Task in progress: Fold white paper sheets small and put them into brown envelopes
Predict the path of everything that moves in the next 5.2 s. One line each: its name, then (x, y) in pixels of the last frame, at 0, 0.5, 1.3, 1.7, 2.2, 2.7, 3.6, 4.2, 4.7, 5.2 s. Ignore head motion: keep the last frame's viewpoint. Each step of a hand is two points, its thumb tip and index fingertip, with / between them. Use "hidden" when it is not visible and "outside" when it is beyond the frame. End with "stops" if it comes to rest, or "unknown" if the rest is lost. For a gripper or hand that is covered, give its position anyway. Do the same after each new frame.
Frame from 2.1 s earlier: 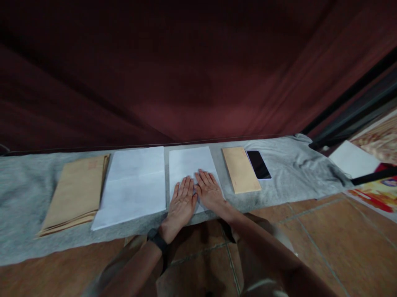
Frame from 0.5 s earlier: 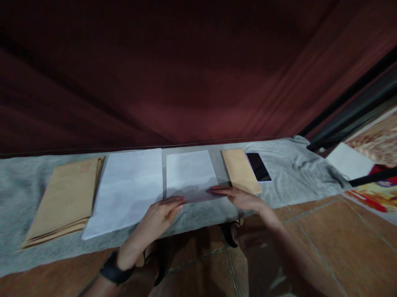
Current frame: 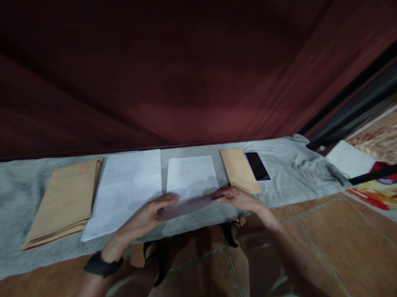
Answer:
folded white paper sheet: (192, 186) (191, 183) (191, 180) (190, 178) (191, 175) stops
left hand: (173, 218)/(180, 202) (175, 207)/(179, 201) (174, 201)/(174, 203) (173, 190)/(174, 195) (170, 179)/(167, 188) (169, 176)/(166, 178) (169, 177)/(166, 178) (169, 176)/(165, 177) (169, 177)/(167, 177) (170, 176)/(167, 173)

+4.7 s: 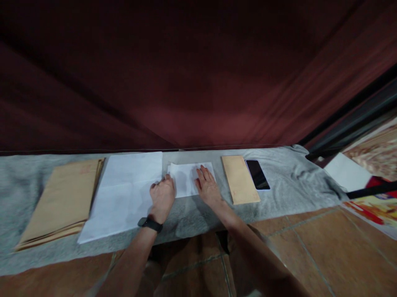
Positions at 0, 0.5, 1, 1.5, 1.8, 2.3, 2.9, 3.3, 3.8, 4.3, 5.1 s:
left hand: (170, 180)/(168, 180) (172, 180)/(169, 176) (194, 189)/(195, 176) (192, 192)/(193, 178) (188, 188)/(186, 175) (186, 187)/(185, 173) (192, 192)/(194, 179) (187, 185)/(186, 172) (186, 177)/(182, 166) (190, 179)/(191, 169) (186, 178)/(182, 166)
right hand: (197, 181)/(197, 170) (193, 185)/(195, 173) (200, 178)/(197, 171) (190, 179)/(189, 171) (195, 180)/(195, 170) (200, 179)/(202, 169) (190, 179)/(189, 170) (193, 179)/(193, 169) (201, 178)/(204, 168) (193, 176)/(193, 167) (200, 177)/(206, 166)

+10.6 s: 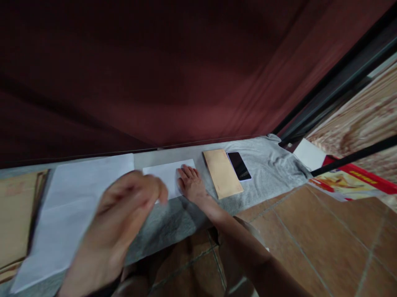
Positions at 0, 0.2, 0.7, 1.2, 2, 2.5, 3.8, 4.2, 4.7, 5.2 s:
folded white paper sheet: (170, 179) (170, 179) (170, 179) (170, 179) (177, 162) (167, 176) (174, 187) stops
left hand: (160, 177)/(164, 177) (174, 174)/(175, 168) (169, 181)/(158, 170) (165, 182)/(153, 172) (160, 177)/(150, 167) (150, 173)/(164, 170) (158, 179)/(160, 169) (159, 179)/(157, 163) (185, 187)/(178, 173) (174, 189)/(165, 176)
right hand: (179, 180)/(178, 169) (175, 178)/(175, 167) (182, 176)/(185, 164) (193, 174)/(196, 165) (195, 165)/(190, 164) (175, 196)/(166, 186) (200, 179)/(198, 176) (179, 185)/(177, 174) (180, 188)/(176, 175) (189, 182)/(190, 170)

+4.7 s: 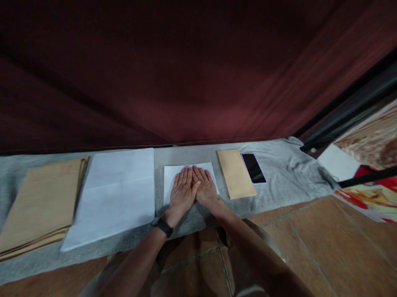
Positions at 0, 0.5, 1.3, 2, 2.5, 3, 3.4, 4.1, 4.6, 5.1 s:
left hand: (198, 183)/(192, 170) (187, 184)/(180, 171) (191, 186)/(193, 171) (185, 184)/(181, 171) (182, 185)/(175, 172) (182, 185)/(176, 172) (190, 184)/(187, 171) (188, 183)/(181, 171) (183, 185)/(176, 173) (188, 187)/(187, 173)
right hand: (193, 184)/(190, 171) (201, 179)/(204, 167) (189, 180)/(188, 169) (197, 179)/(200, 167) (204, 180)/(209, 169) (190, 184)/(188, 172) (193, 184)/(189, 173) (201, 181)/(202, 169) (205, 182)/(208, 170) (194, 184)/(193, 172)

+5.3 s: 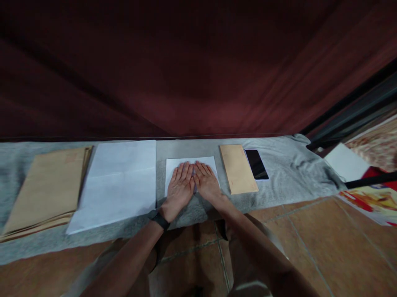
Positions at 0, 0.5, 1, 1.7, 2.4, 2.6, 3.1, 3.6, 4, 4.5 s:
left hand: (191, 181)/(191, 167) (191, 180)/(190, 167) (183, 180)/(178, 167) (190, 180)/(191, 167) (185, 174)/(183, 161) (183, 174)/(180, 161) (180, 176)/(174, 162) (178, 179)/(173, 165) (196, 186)/(194, 171) (199, 188)/(194, 172)
right hand: (195, 176)/(193, 166) (198, 176)/(200, 164) (205, 177)/(209, 164) (192, 176)/(191, 166) (195, 172)/(200, 160) (199, 170)/(205, 159) (204, 174)/(212, 161) (207, 178)/(212, 165) (213, 173)/(216, 163) (213, 174)/(210, 175)

